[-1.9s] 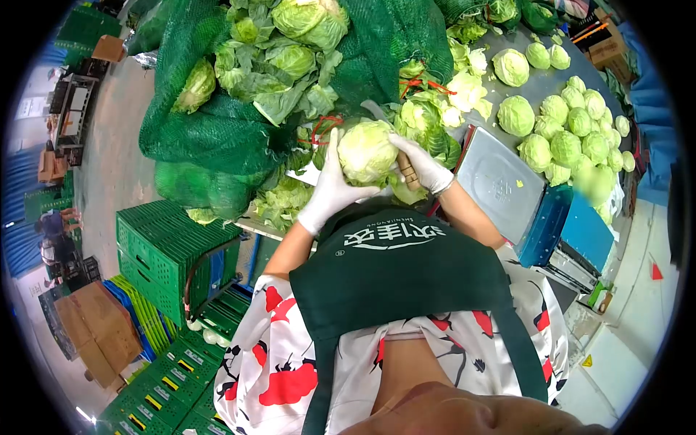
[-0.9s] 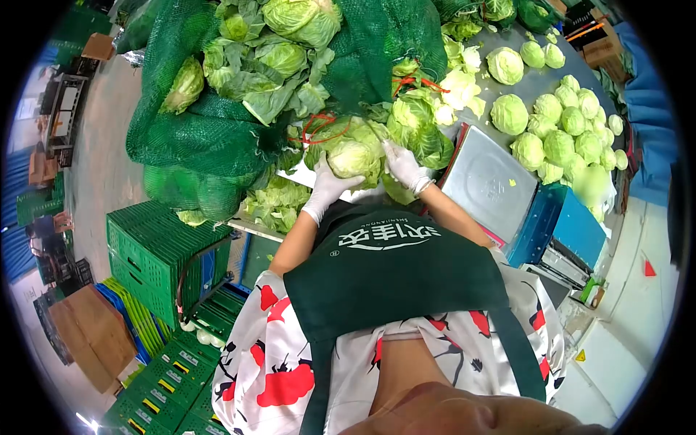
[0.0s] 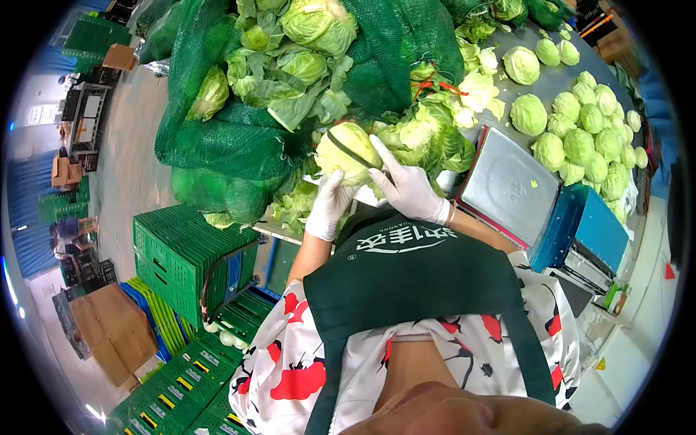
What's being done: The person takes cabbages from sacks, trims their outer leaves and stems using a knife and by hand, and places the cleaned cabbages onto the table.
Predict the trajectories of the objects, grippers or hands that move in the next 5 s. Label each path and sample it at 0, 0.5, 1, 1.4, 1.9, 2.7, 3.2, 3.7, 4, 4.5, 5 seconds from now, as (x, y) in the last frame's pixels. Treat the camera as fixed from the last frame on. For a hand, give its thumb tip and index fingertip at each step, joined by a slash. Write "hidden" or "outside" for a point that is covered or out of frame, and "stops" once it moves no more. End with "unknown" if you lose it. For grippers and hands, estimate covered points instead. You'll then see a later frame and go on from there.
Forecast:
pale green cabbage: (346, 152) (358, 157) (346, 167) (355, 171) (354, 162) (406, 158) (571, 98) (545, 95) stops
pale green cabbage: (319, 24) (319, 24) (319, 24) (319, 24) (319, 24) (319, 24) (319, 24) (319, 24) (320, 20) (325, 35) (353, 151)
curved knife with wooden handle: (360, 159) (385, 147) (415, 146) (429, 128) (364, 165) hidden hidden hidden hidden (546, 142) (470, 123)
left hand: (340, 171)/(349, 148) (358, 181)/(351, 150) (320, 182)/(348, 147) (327, 178)/(355, 150) (327, 160)/(357, 143) (411, 186)/(387, 142) (405, 168)/(395, 136) (317, 77)/(289, 53) (330, 38)/outside (334, 61)/(320, 4) (358, 174)/(332, 133)
right hand: (373, 172)/(378, 134) (382, 150)/(381, 126) (391, 154)/(405, 122) (416, 126)/(418, 122) (388, 178)/(381, 145) (415, 161)/(421, 141) (568, 92)/(570, 94) (539, 89)/(554, 98) (549, 95)/(557, 101) (555, 123)/(547, 124) (466, 140)/(462, 130)

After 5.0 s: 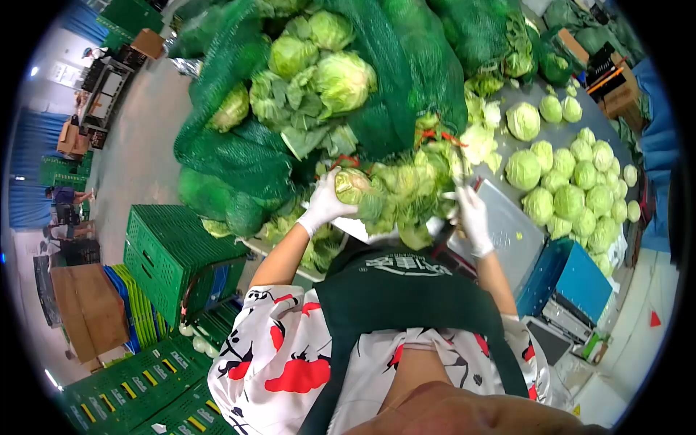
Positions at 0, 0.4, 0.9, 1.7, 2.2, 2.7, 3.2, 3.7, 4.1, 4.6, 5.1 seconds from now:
pale green cabbage: (352, 187) (362, 196) (366, 192) (349, 209) (341, 214) (365, 209) (379, 206) (369, 206) (372, 201) (374, 196) (367, 209)
curved knife with wooden handle: (463, 174) (390, 203) (387, 206) (395, 196) (411, 192) (392, 191) (384, 192) (404, 176) (401, 192) (378, 198) (396, 181)
left hand: (354, 209)/(337, 167) (371, 218)/(341, 177) (377, 212)/(345, 182) (350, 233)/(330, 207) (333, 218)/(325, 209) (367, 230)/(342, 194) (378, 228)/(361, 185) (373, 225)/(353, 193) (371, 219)/(352, 192) (381, 218)/(352, 186) (367, 232)/(339, 199)
right hand: (457, 190)/(455, 180) (391, 215)/(394, 204) (387, 215)/(392, 212) (397, 210)/(403, 205) (412, 205)/(417, 201) (398, 199)/(398, 200) (387, 202)/(388, 186) (401, 178)/(407, 173) (399, 204)/(403, 188) (383, 206)/(389, 191) (399, 187)/(398, 179)

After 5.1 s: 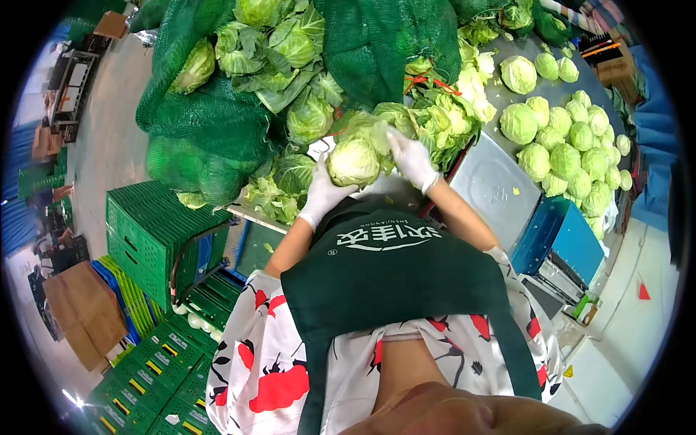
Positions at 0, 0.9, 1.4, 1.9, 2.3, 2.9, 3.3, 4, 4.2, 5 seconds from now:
pale green cabbage: (353, 162) (363, 154) (365, 156) (356, 162) (348, 165) (355, 152) (353, 155) (348, 163) (347, 157) (331, 170)
curved knife with wooden handle: (385, 130) (371, 148) (391, 120) (389, 144) (396, 145) (362, 153) (381, 125) (406, 126) (352, 155) (384, 128)
left hand: (355, 188)/(322, 153) (373, 179)/(337, 136) (372, 179)/(341, 138) (360, 183)/(330, 139) (358, 179)/(327, 152) (372, 169)/(335, 137) (358, 178)/(328, 139) (357, 184)/(323, 149) (362, 176)/(327, 147) (331, 181)/(319, 156)
right hand: (389, 137)/(387, 129) (379, 156)/(384, 139) (392, 118)/(395, 122) (378, 150)/(389, 140) (387, 147)/(391, 147) (368, 160)/(373, 138) (381, 130)/(381, 123) (400, 135)/(407, 124) (363, 164)/(367, 140) (387, 129)/(388, 128)

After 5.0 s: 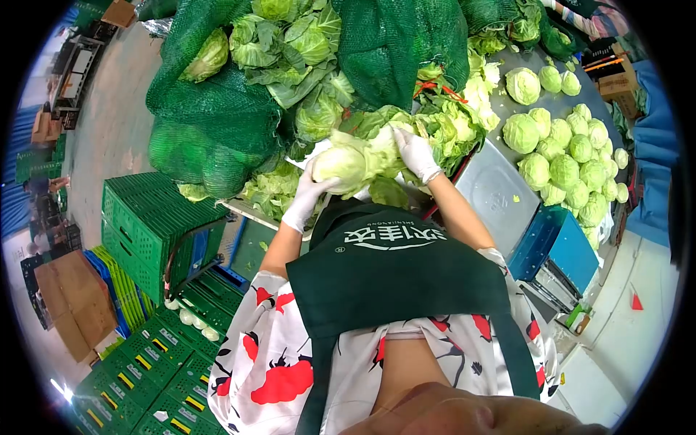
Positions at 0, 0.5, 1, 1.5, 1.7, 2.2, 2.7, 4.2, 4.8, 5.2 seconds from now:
pale green cabbage: (339, 169) (320, 143) (317, 124) (321, 112) (369, 119) (368, 130) (358, 156) (566, 129) stops
green cabbage: (319, 116) (319, 116) (319, 116) (319, 116) (319, 116) (319, 116) (319, 116) (319, 116) (330, 105) (382, 127)
curved knife with wooden handle: (393, 130) (411, 117) (431, 120) (445, 129) (402, 151) (411, 116) (430, 117) (579, 128) (426, 125) (411, 153)
left hand: (339, 179)/(327, 154) (294, 157)/(317, 131) (280, 138)/(323, 124) (280, 129)/(326, 112) (335, 138)/(368, 111) (359, 149)/(346, 118) (370, 173)/(351, 120) (344, 142)/(329, 130) (328, 137)/(310, 100) (389, 156)/(359, 125)
right hand: (395, 132)/(396, 131) (401, 125)/(405, 124) (404, 136)/(409, 141) (427, 146)/(431, 141) (405, 125)/(380, 132) (393, 151)/(399, 130) (419, 132)/(421, 124) (569, 126)/(573, 135) (419, 139)/(420, 133) (408, 160)/(412, 153)

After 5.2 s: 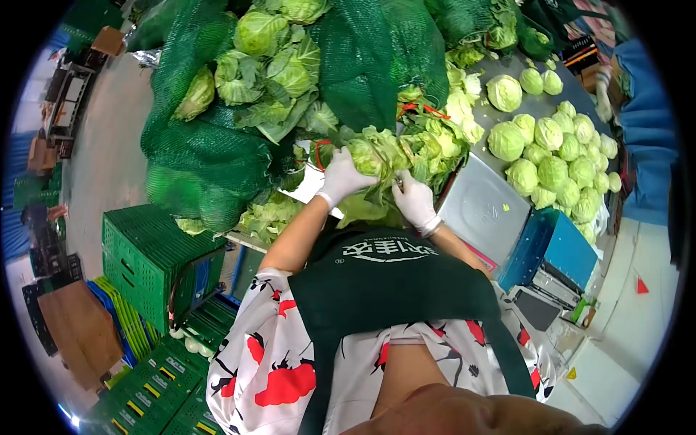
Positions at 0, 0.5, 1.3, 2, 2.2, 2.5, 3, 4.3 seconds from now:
green cabbage: (362, 160) (375, 157) (347, 182) (339, 191) (337, 187) (345, 169) (330, 175) (342, 189)
curved knife with wooden handle: (397, 176) (396, 168) (374, 173) (372, 156) (381, 148) (368, 169) (417, 140) (405, 133)
left hand: (376, 181)/(345, 152) (379, 176)/(351, 148) (359, 200)/(323, 167) (342, 178)/(333, 173) (322, 169)/(335, 165) (326, 155)/(345, 152) (308, 173)/(332, 157) (341, 192)/(335, 159)
right hand: (394, 183)/(397, 176) (395, 177)/(398, 173) (376, 181)/(379, 169) (373, 159)/(371, 155) (385, 157)/(384, 149) (357, 177)/(373, 156) (407, 154)/(410, 149) (402, 139)/(409, 130)

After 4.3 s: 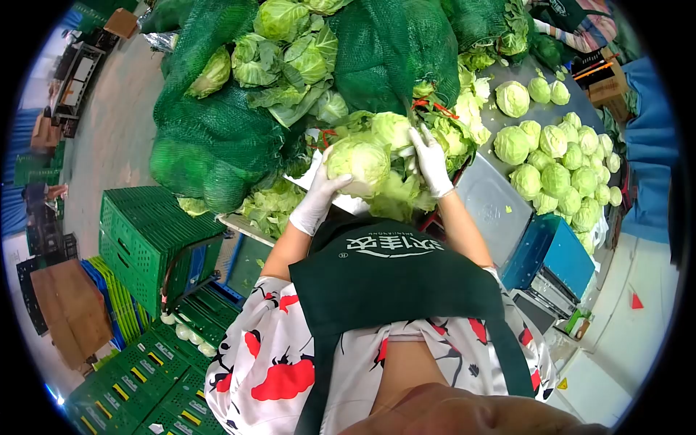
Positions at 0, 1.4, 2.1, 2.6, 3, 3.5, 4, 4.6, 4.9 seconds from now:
green cabbage: (358, 165) (358, 175) (368, 186) (373, 171) (376, 167) (374, 175) (360, 147) (358, 169) (359, 164)
curved knife with wooden handle: (415, 126) (427, 137) (433, 143) (424, 140) (418, 136) (410, 132) (371, 149) (435, 126) (415, 127)
left hand: (352, 176)/(346, 145) (346, 175)/(354, 156) (349, 179)/(359, 151) (375, 200)/(345, 123) (377, 194)/(362, 134) (354, 163)/(373, 154) (357, 151)/(357, 132) (337, 175)/(351, 144) (347, 172)/(356, 143)
right hand: (413, 132)/(420, 125) (411, 136)/(416, 130) (429, 128)/(430, 124) (408, 162)/(406, 151) (408, 155)/(400, 145) (413, 136)/(406, 131) (380, 170)/(395, 135) (440, 125)/(434, 115) (416, 147)/(424, 123)

